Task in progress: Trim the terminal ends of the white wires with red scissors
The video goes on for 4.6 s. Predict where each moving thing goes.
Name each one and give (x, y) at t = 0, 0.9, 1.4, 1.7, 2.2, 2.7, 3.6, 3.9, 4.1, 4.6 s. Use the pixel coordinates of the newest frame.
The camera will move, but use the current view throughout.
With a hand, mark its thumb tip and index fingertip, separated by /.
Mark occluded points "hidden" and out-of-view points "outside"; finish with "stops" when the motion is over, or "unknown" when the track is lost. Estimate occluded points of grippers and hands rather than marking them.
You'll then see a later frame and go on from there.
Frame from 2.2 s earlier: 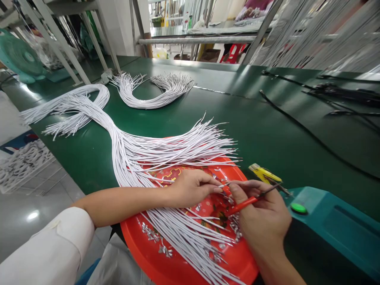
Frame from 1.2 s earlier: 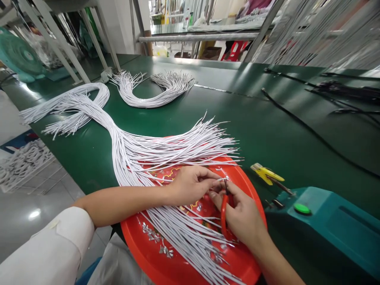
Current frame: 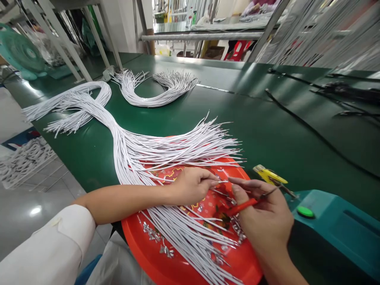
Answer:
red-handled scissors: (251, 203) (244, 199) (229, 201) (242, 205) (252, 201) (249, 199) (247, 201) (269, 200) (280, 202) (291, 204)
white wire: (221, 182) (219, 185) (219, 188) (223, 192) (227, 194) (224, 188) (222, 186) (221, 179) (208, 165) hidden
left hand: (215, 182)/(220, 184) (206, 190)/(212, 191) (206, 193)/(207, 193) (219, 196)/(215, 196) (223, 194)/(227, 194) (220, 191)/(217, 190) (219, 187)/(222, 187) (205, 177)/(212, 174) (198, 175)/(203, 172) (202, 217)/(197, 213)
right hand: (233, 185)/(242, 183) (228, 185)/(234, 186) (226, 199)/(221, 192) (218, 195)/(233, 197) (227, 195)/(232, 190) (224, 189)/(236, 185) (225, 185)/(239, 183) (246, 181)/(262, 186) (254, 180)/(271, 184) (269, 180)/(277, 186)

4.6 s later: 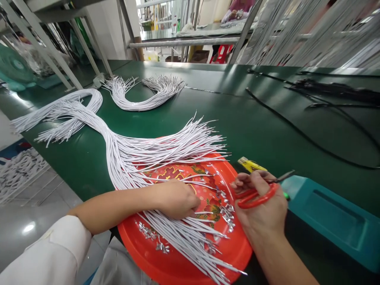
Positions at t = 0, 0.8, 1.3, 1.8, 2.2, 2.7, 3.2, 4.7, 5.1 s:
red-handled scissors: (268, 190) (266, 191) (263, 191) (255, 191) (243, 187) (239, 190) (236, 191) (214, 196) (216, 197)
white wire: hidden (201, 216) (208, 198) (223, 178) (215, 178) (215, 180) (215, 181) (212, 178) (211, 173)
left hand: (195, 212)/(190, 209) (193, 217)/(188, 212) (197, 201)/(193, 202) (219, 182)/(223, 184) (210, 179)/(212, 181) (212, 181)/(214, 183) (210, 182)/(213, 185) (209, 179)/(211, 180) (207, 174)/(211, 175)
right hand: (248, 171)/(257, 175) (246, 172)/(254, 175) (247, 172)/(252, 174) (238, 174)/(246, 173) (223, 175)/(234, 174) (221, 176)/(231, 178) (220, 176)/(230, 179) (201, 188)/(200, 183) (201, 187)/(203, 183)

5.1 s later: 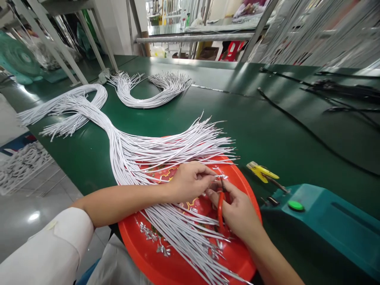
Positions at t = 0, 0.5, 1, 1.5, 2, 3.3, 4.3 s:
red-handled scissors: (221, 201) (237, 200) (226, 197) (248, 198) (250, 196) (245, 198) (246, 198)
white wire: (217, 177) (214, 179) (216, 183) (223, 193) (221, 184) (214, 183) (221, 184)
left hand: (213, 177)/(217, 179) (210, 180)/(216, 184) (207, 190)/(209, 191) (216, 189)/(223, 194) (216, 184)/(218, 188) (220, 187)/(220, 181) (217, 184)/(218, 187)
right hand: (205, 190)/(208, 186) (225, 189)/(221, 181) (220, 194)/(219, 190) (222, 191)/(235, 190) (225, 183)/(236, 182) (221, 182)/(241, 185) (225, 181)/(239, 184)

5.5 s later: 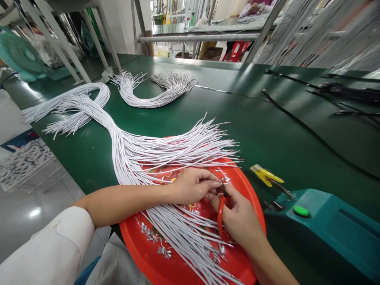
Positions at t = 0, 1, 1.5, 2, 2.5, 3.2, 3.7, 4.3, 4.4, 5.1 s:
red-handled scissors: (223, 203) (240, 204) (229, 200) (231, 200) (246, 197) (230, 197) (226, 196) (248, 202) (248, 202) (279, 201)
white wire: (221, 184) (217, 183) (215, 186) (220, 190) (220, 180) (217, 180) (218, 182) (223, 187) (224, 187) (210, 168)
left hand: (218, 185)/(220, 189) (215, 183)/(212, 192) (208, 194)/(211, 194) (212, 197)/(211, 197) (216, 179)/(218, 181) (216, 177)/(217, 183) (217, 180)/(219, 188) (224, 190)/(223, 189) (225, 191)/(223, 190) (201, 176)/(206, 175)
right hand: (206, 195)/(207, 189) (226, 192)/(225, 184) (224, 200)/(219, 190) (224, 197)/(224, 195) (225, 183)/(235, 182) (219, 190)/(225, 181) (223, 196)/(221, 182) (227, 185)/(237, 179) (227, 185)/(237, 181) (257, 179)/(272, 183)

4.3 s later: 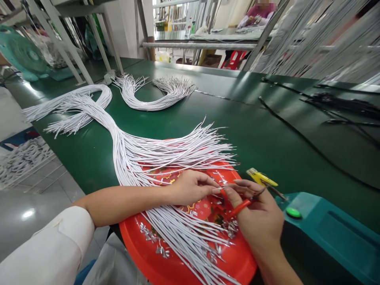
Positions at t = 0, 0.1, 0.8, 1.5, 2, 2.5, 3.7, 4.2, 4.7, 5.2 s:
red-handled scissors: (245, 203) (244, 204) (273, 203) (276, 202) (253, 205) (243, 204) (239, 203) (221, 204) (220, 205) (243, 204)
white wire: (221, 188) (221, 188) (209, 171) hidden hidden hidden hidden hidden hidden hidden
white wire: hidden hidden hidden (222, 211) (224, 187) (221, 188) (220, 182) (219, 186) (219, 187) (219, 183)
left hand: (222, 191)/(221, 191) (223, 192)/(221, 192) (200, 178)/(205, 177) (216, 212)/(213, 213) (220, 188)/(221, 192) (218, 191)/(220, 192) (216, 184)/(217, 186) (218, 187)/(217, 187) (216, 188)/(216, 189) (215, 183)/(217, 184)
right hand: (225, 187)/(235, 182) (225, 187)/(235, 183) (253, 182)/(267, 185) (254, 182)/(266, 183) (233, 186)/(243, 185) (227, 187)/(232, 187) (218, 189)/(225, 188) (208, 195)/(206, 188) (207, 197)/(204, 192) (223, 186)/(231, 183)

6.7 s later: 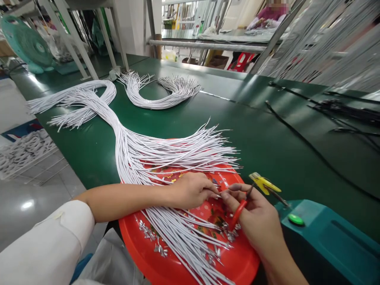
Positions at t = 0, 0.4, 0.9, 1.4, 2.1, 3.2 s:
red-handled scissors: (242, 206) (235, 209) (246, 206) (252, 208) (257, 206) (228, 202)
white wire: (219, 193) (218, 196) (229, 196) (225, 188) (218, 185) (219, 184)
left hand: (214, 193)/(218, 195) (214, 200)/(215, 202) (221, 193)/(224, 194) (218, 188)/(219, 190) (215, 185)/(218, 187) (217, 184)/(216, 192)
right hand: (220, 193)/(229, 189) (215, 200)/(225, 200) (224, 197)/(227, 195) (223, 189)/(241, 189) (237, 186)/(248, 191) (225, 201)/(221, 185)

